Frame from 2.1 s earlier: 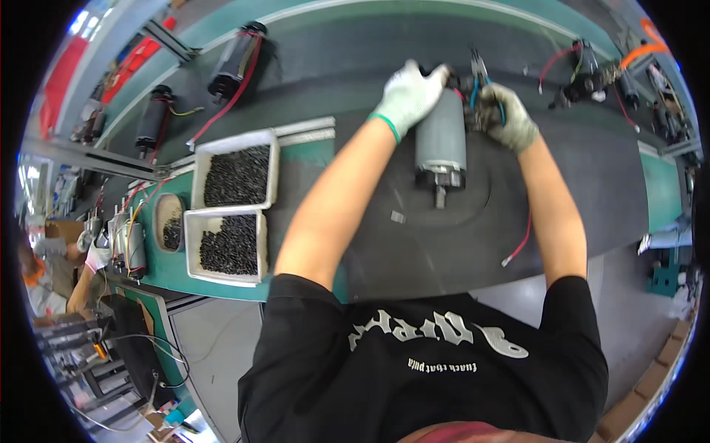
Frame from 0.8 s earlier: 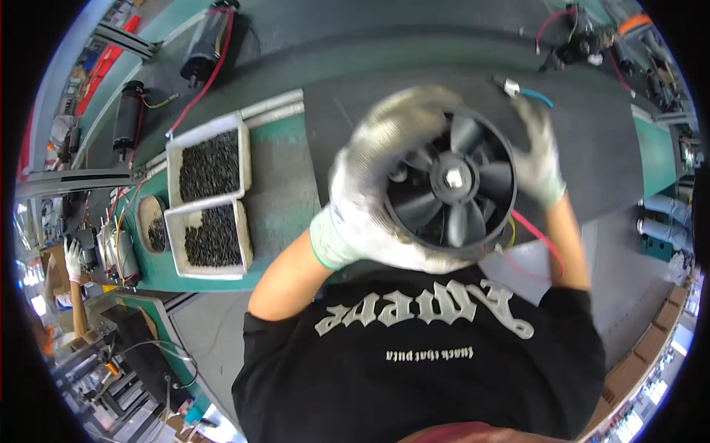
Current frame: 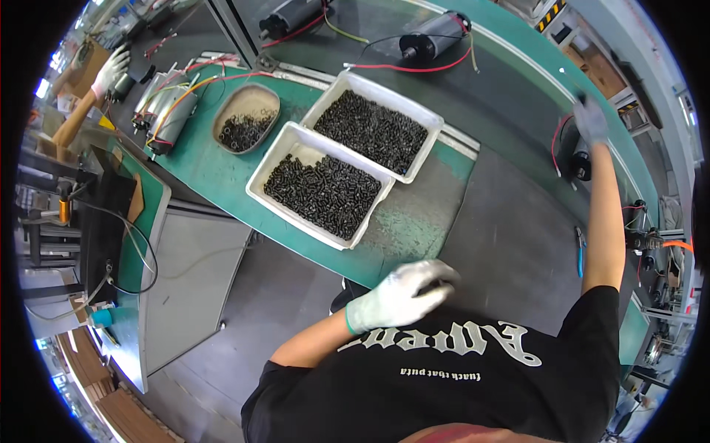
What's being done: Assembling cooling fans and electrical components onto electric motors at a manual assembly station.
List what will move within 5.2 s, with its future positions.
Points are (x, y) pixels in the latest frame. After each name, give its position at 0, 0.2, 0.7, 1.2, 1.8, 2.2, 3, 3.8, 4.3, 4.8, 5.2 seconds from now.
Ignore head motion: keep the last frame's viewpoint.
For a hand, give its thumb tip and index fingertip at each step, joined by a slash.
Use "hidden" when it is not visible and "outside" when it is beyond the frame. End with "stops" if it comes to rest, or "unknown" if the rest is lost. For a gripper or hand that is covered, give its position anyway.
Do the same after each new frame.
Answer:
gray cylindrical motor with black fan and wires: (575, 150) (607, 170) stops
gray cylindrical motor with black fan and wires: (435, 35) (435, 35) (466, 36) (533, 198) (510, 204) (510, 204) (510, 204) (513, 213) (514, 216) (519, 211) (519, 211)
pneumatic screwdriver with orange hose: (641, 240) (641, 240) (641, 240) (641, 240) (641, 240) (640, 254) (574, 318) (569, 290) (564, 283) (598, 304) (590, 318)
left hand: (449, 292)/(455, 280) (434, 279)/(439, 274) (437, 277)/(444, 267) (371, 125)/(361, 113) (367, 100)/(368, 91) (492, 243)/(500, 233) (492, 288)/(487, 303) (484, 255)/(491, 261) (492, 255)/(493, 266) (483, 285)/(480, 270) (300, 149)/(291, 142)
right hand: (569, 97)/(574, 85) (424, 40)/(422, 48) (465, 68)/(479, 70) (509, 264)/(516, 265) (627, 287)/(639, 286) (633, 256)/(640, 235) (589, 307)/(608, 282) (566, 287)/(598, 265) (570, 278)/(591, 257) (621, 304)/(628, 286) (601, 312)/(610, 299)

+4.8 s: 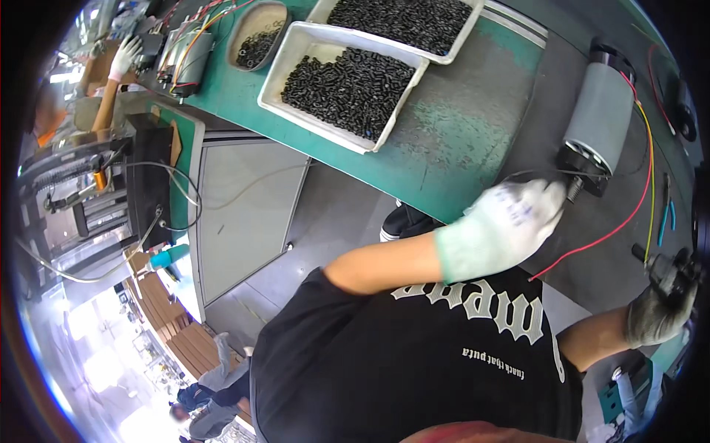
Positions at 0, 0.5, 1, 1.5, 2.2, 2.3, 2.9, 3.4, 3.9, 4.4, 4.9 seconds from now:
gray cylindrical motor with black fan and wires: (599, 116) (599, 116) (599, 116) (599, 116) (594, 134) (599, 135) (596, 142) (598, 125) (604, 117) stops
blue-handled pliers: (668, 210) (668, 210) (668, 210) (668, 210) (668, 210) (668, 210) (668, 210) (668, 210) (668, 210) (668, 210) (690, 240)
pneumatic screwdriver with orange hose: (672, 277) (664, 292) (662, 296) (669, 307) (668, 245) (666, 245) (650, 225) hidden hidden hidden hidden
left hand: (555, 215)/(551, 193) (319, 55)/(309, 50) (318, 44)/(303, 44) (570, 196)/(588, 207) (557, 173)/(569, 188) (563, 180)/(573, 192) (576, 193)/(575, 207) (568, 205)/(558, 193) (304, 59)/(300, 61) (270, 22)/(263, 15) outside

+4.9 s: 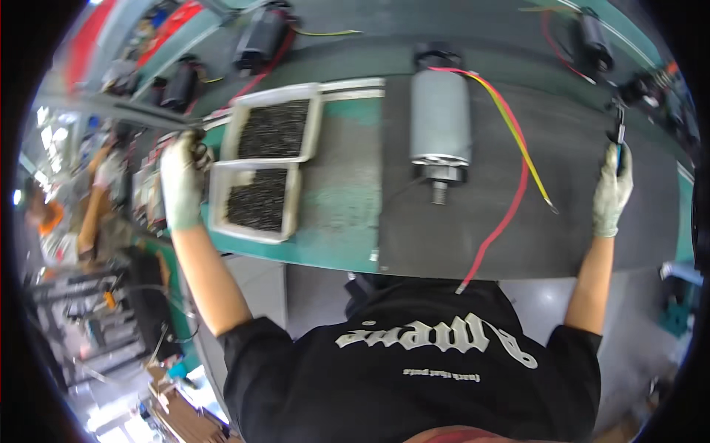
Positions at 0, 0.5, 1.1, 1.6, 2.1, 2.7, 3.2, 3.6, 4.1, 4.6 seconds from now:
gray cylindrical motor with black fan and wires: (440, 116) (440, 116) (440, 116) (439, 136) (452, 191) (480, 211) (482, 104) (476, 7) outside outside
gray cylindrical motor with black fan and wires: (262, 39) (262, 39) (262, 39) (262, 39) (262, 39) (262, 39) (262, 39) (262, 39) (269, 24) (262, 20)
blue-handled pliers: (619, 135) (555, 178) (552, 73) (535, 77) (557, 185) (567, 108) (561, 135) stops
left hand: (192, 143)/(199, 145) (459, 145)/(480, 133) (445, 42)/(420, 31) (478, 62)/(417, 42) (478, 278)/(447, 178) (473, 294)/(457, 193) (460, 224)/(440, 157) (370, 232)/(366, 219) (362, 228)/(359, 212) (359, 223)/(359, 211)
right hand: (605, 146)/(610, 135) (565, 193)/(562, 131) (548, 93)/(542, 68) (530, 114)/(511, 85) (597, 243)/(558, 137) (566, 121)/(571, 94) (500, 96)/(495, 87) outside (247, 69)/(271, 62) (261, 50)/(284, 43)

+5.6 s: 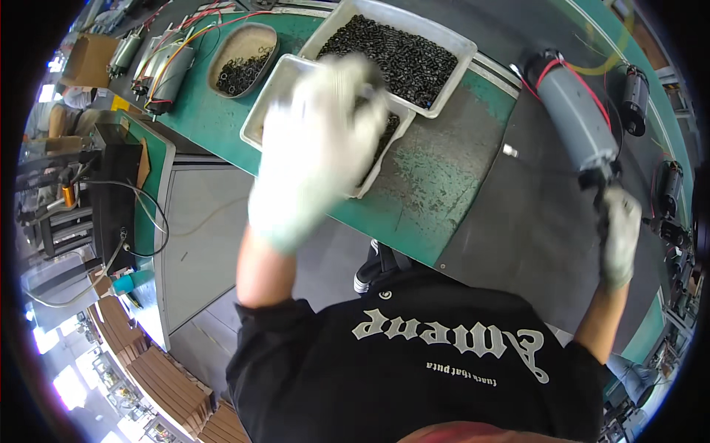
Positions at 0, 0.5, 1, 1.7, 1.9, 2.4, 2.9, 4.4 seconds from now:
gray cylindrical motor with black fan and wires: (577, 116) (544, 155) (546, 171) (546, 171) (546, 171) (546, 179) (538, 178) (556, 163)
pneumatic screwdriver with orange hose: (672, 233) (672, 233) (667, 226) (614, 298) (614, 302) (626, 260) (619, 251) (635, 255)
left hand: (377, 101)/(369, 80) (345, 37)/(344, 16) (512, 268)/(522, 250) (527, 259)/(529, 261) (537, 262)/(535, 283) (538, 245)/(538, 237) (516, 224)/(530, 233) (531, 248)/(517, 241)
right hand: (608, 188)/(603, 207) (544, 253)/(532, 253) (667, 231)/(671, 212) (648, 325)/(665, 293) (657, 323)/(671, 295) (664, 290)/(664, 242) (661, 268)/(658, 228) (662, 265)/(663, 237)

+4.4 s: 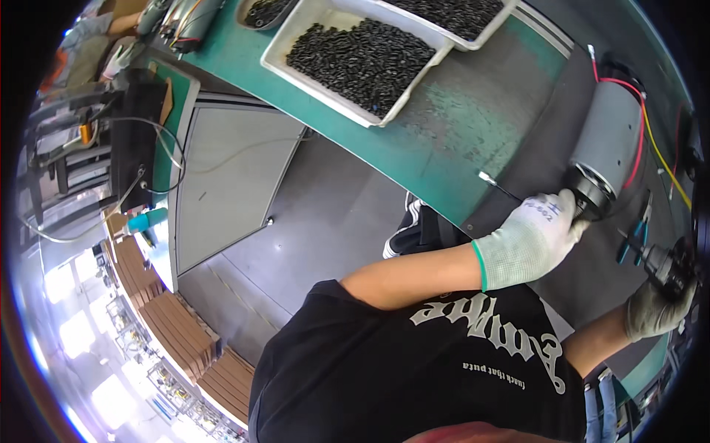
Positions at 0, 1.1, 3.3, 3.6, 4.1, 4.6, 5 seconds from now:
blue-handled pliers: (641, 227) (641, 227) (641, 227) (641, 227) (641, 227) (646, 229) (659, 262)
pneumatic screwdriver with orange hose: (669, 269) (678, 305) hidden (673, 343) hidden hidden hidden
left hand: (573, 224)/(559, 213) (582, 183)/(598, 188) (250, 7)/(247, 3) outside outside outside outside

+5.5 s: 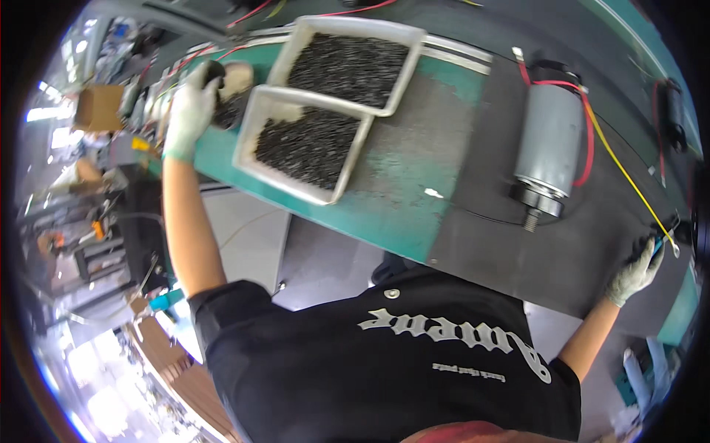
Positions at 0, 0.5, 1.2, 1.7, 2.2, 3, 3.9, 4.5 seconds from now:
gray cylindrical motor with black fan and wires: (550, 138) (550, 138) (550, 138) (550, 138) (553, 147) (607, 237) (630, 208) (650, 83)
blue-handled pliers: (662, 240) (664, 240) (650, 235) (637, 205) (615, 115) (665, 288) (638, 254) (638, 254)
left hand: (212, 77)/(211, 66) (592, 153)/(608, 108) (590, 163)/(614, 132) (598, 148)/(602, 129) (582, 72)/(533, 55) (586, 301)/(649, 237) (613, 252)/(634, 141) (567, 243)/(566, 229)
right hand: (652, 245)/(657, 235) (650, 238)/(677, 180) (637, 240)/(659, 178) (644, 213)/(645, 162) (603, 126)/(595, 105) (673, 302)/(684, 224) (550, 242)/(570, 209) (648, 65)/(655, 70)

